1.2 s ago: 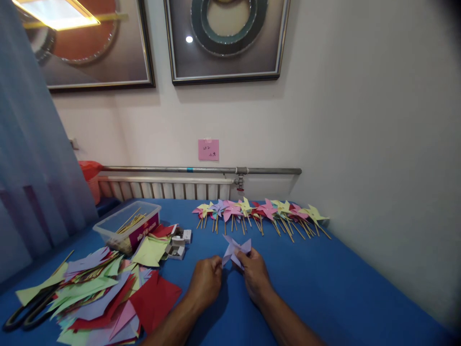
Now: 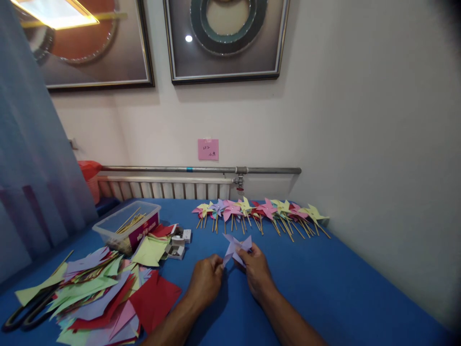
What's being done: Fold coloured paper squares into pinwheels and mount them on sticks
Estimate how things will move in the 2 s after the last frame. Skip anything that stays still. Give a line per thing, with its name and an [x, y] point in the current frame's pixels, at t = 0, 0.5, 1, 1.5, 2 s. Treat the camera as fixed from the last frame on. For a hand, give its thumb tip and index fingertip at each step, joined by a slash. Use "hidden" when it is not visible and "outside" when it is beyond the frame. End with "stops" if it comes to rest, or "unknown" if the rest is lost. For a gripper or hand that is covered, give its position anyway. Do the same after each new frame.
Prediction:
purple paper pinwheel on a stick: [236, 249] [231, 239] [202, 226] [209, 226] [265, 206]
left hand: [220, 265]/[225, 270] [221, 265]/[219, 271] [216, 247]/[210, 256] [221, 251]/[215, 261] [224, 265]/[220, 271]
right hand: [235, 246]/[239, 244] [243, 236]/[245, 237] [216, 274]/[217, 280] [225, 269]/[222, 274] [273, 231]/[270, 237]

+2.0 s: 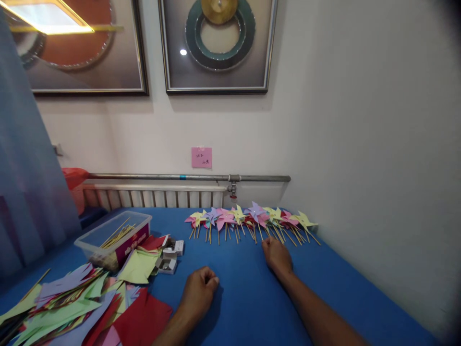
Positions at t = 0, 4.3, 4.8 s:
left hand: [217, 278]/[213, 285] [77, 331]/[86, 324] [43, 316]/[48, 316]

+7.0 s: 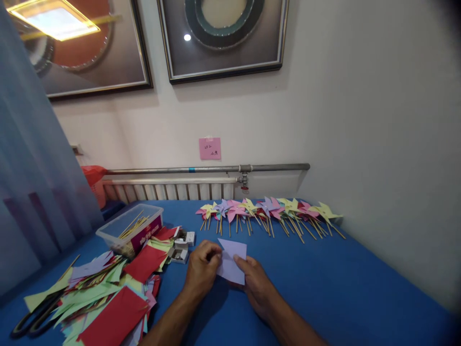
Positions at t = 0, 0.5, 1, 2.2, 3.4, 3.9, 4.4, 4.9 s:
left hand: [219, 253]/[221, 256] [219, 257]/[228, 261] [222, 254]/[222, 256] [229, 259]/[219, 264] [231, 261]/[220, 267] stops
right hand: [230, 252]/[226, 255] [230, 252]/[225, 254] [231, 254]/[229, 253] [229, 253]/[228, 254] [229, 255]/[233, 252] [231, 254]/[233, 246] [234, 250]/[238, 244] [232, 254]/[232, 254]

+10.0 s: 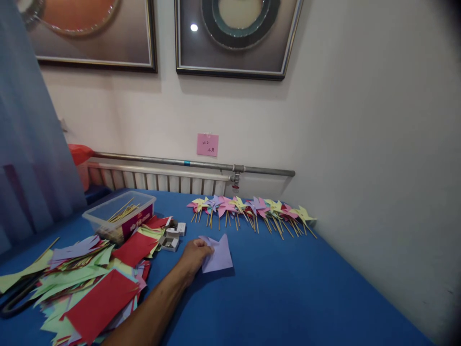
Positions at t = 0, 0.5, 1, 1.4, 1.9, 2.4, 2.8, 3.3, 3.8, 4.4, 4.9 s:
left hand: [216, 248]/[208, 251] [215, 250]/[209, 252] [214, 248]/[205, 251] [213, 245]/[204, 249] [217, 249]/[211, 251] [220, 251]/[213, 252] [213, 248]/[207, 252] [213, 251]/[209, 252] [216, 254]/[211, 255] [224, 253]/[212, 257] [222, 255]/[213, 257]

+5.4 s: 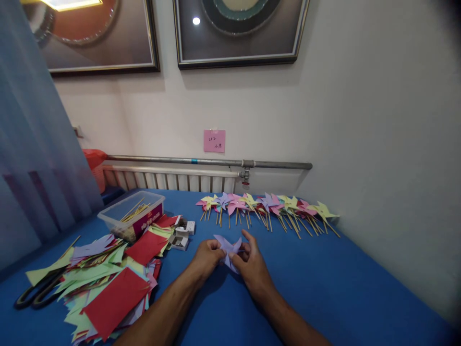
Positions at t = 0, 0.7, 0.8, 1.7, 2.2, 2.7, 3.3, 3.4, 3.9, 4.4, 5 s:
purple paper square: [229, 252] [235, 252] [236, 252] [237, 254] [236, 257] [237, 256] [240, 252] stops
left hand: [230, 252]/[223, 255] [239, 252]/[229, 257] [240, 252]/[228, 258] [181, 234]/[182, 240] [179, 242]/[179, 247] unknown
right hand: [229, 251]/[238, 230] [235, 252]/[237, 242] [234, 253]/[236, 244] [239, 253]/[240, 246] [235, 255]/[238, 247] [237, 255]/[238, 247] [241, 252]/[242, 244] [241, 252]/[242, 244] [241, 251]/[243, 244] [241, 251]/[242, 244] [235, 251]/[238, 244]

